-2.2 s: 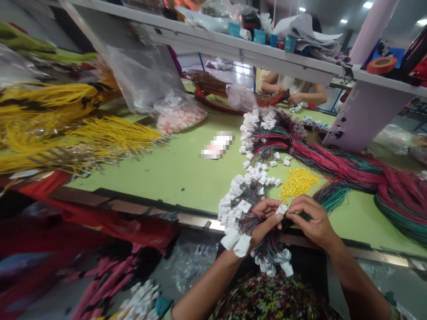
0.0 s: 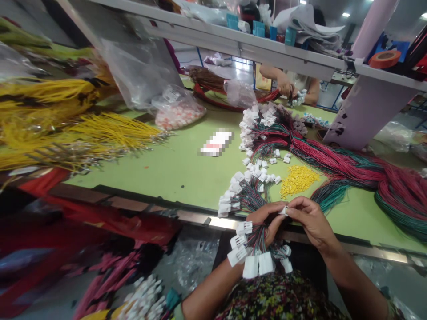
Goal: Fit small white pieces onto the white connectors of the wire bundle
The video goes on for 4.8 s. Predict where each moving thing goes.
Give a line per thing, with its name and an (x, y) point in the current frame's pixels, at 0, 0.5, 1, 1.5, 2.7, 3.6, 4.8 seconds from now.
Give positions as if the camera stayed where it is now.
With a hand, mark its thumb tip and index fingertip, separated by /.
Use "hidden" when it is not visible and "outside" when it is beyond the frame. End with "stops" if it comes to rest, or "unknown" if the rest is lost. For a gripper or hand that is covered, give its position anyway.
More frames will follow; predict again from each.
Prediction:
wire bundle with white connectors: (254, 229) (252, 222) (258, 218) (253, 224) (250, 223) (252, 222) (253, 227)
left hand: (283, 215)/(286, 208) (285, 214)/(284, 201) (289, 197)/(291, 199) (286, 221)/(289, 213) (285, 216)/(284, 212) (283, 212)/(281, 205) (285, 219)/(287, 211)
right hand: (286, 212)/(290, 210) (297, 218)/(294, 212) (279, 256)/(281, 227) (293, 221)/(289, 216) (288, 195)/(288, 198) (291, 209)/(286, 210) (288, 212)/(287, 208)

